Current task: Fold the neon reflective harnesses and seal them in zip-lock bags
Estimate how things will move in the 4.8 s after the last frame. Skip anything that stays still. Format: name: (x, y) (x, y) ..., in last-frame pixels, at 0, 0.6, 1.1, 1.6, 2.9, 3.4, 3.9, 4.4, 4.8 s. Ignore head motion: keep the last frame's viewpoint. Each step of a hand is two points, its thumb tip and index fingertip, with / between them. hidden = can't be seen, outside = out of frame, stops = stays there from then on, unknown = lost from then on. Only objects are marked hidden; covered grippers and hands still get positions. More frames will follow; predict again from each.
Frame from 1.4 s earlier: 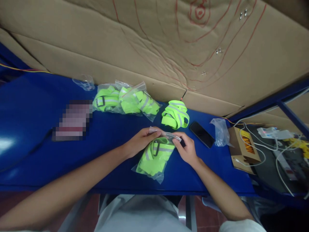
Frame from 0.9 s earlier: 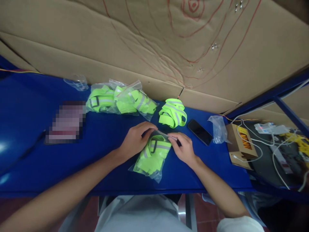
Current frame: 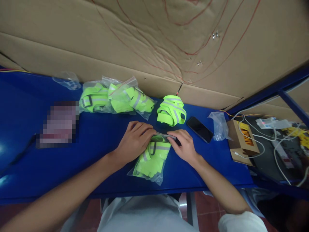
neon harness in zip-lock bag: (153, 158) (152, 157) (152, 158) (153, 166) (153, 157) (153, 155) (153, 154) (153, 151) (155, 156)
left hand: (151, 134)/(155, 134) (152, 132)/(153, 132) (153, 132)/(153, 132) (158, 139)/(164, 137) (161, 138)/(158, 131) (159, 133)/(161, 132) (158, 131)/(159, 132) (155, 127)/(157, 129) (156, 129)/(162, 132)
right hand: (169, 138)/(166, 135) (169, 139)/(172, 141) (170, 139)/(166, 134) (167, 144)/(167, 140) (171, 135)/(172, 137) (172, 137)/(173, 137) (172, 136)/(173, 136) (171, 135)/(172, 136) (169, 137)/(174, 140)

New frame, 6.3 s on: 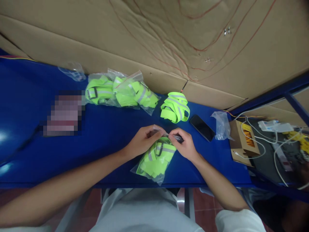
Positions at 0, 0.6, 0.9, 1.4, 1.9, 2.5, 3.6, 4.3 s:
neon harness in zip-lock bag: (156, 159) (157, 159) (159, 159) (158, 164) (163, 160) (160, 163) (124, 88) (134, 81)
empty clear zip-lock bag: (222, 126) (222, 126) (222, 126) (222, 126) (222, 126) (222, 126) (222, 126) (218, 119)
left hand: (166, 133)/(165, 135) (164, 130)/(167, 136) (168, 138)/(169, 134) (168, 141)/(169, 129) (168, 165)/(170, 131) (165, 170)/(170, 131) (132, 102)/(122, 78) (132, 84)/(130, 74)
right hand: (169, 137)/(170, 138) (169, 137)/(170, 137) (170, 135)/(170, 137) (168, 138)/(170, 140) (171, 138)/(172, 138) (171, 140)/(171, 138) (183, 130)/(179, 130) (216, 123)/(223, 117)

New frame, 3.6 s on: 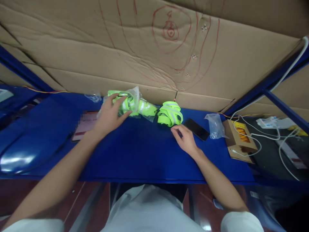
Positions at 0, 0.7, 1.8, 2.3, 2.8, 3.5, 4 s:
neon harness in zip-lock bag: (127, 102) (133, 96) (127, 97) stops
empty clear zip-lock bag: (215, 126) (209, 119) (139, 143) (130, 145) stops
loose neon reflective harness: (170, 114) (170, 114) (170, 114) (176, 104) (186, 110) (176, 126) (173, 122)
left hand: (132, 111)/(125, 96) (132, 98)/(131, 92) (140, 130)/(140, 116) (146, 123)/(143, 102) (169, 109)/(171, 102) (166, 120)/(172, 120) (164, 112)/(167, 110)
right hand: (173, 129)/(172, 130) (208, 123)/(214, 117) (161, 125)/(157, 125) (176, 99)/(176, 93) (215, 81)/(211, 83) (185, 115)/(177, 108) (166, 123)/(167, 117)

